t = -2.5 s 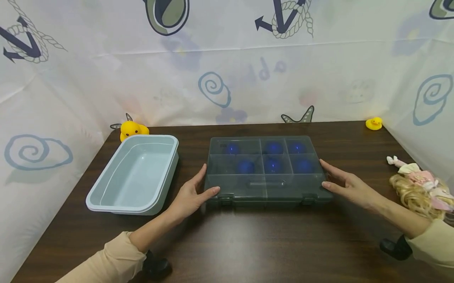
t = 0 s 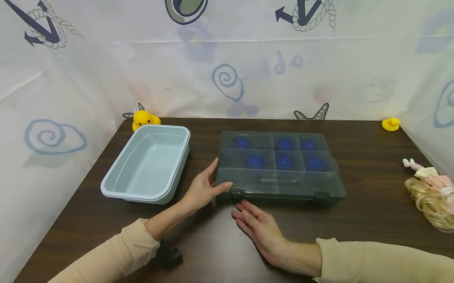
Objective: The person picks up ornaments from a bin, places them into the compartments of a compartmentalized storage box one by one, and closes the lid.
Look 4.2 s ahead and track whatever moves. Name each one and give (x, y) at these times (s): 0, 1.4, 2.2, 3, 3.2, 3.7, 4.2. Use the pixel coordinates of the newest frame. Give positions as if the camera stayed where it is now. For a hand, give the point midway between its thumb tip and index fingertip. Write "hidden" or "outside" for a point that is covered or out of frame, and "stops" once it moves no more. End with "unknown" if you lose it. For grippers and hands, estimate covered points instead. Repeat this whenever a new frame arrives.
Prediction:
right hand: (237, 206) (225, 199) (292, 212) (315, 207) stops

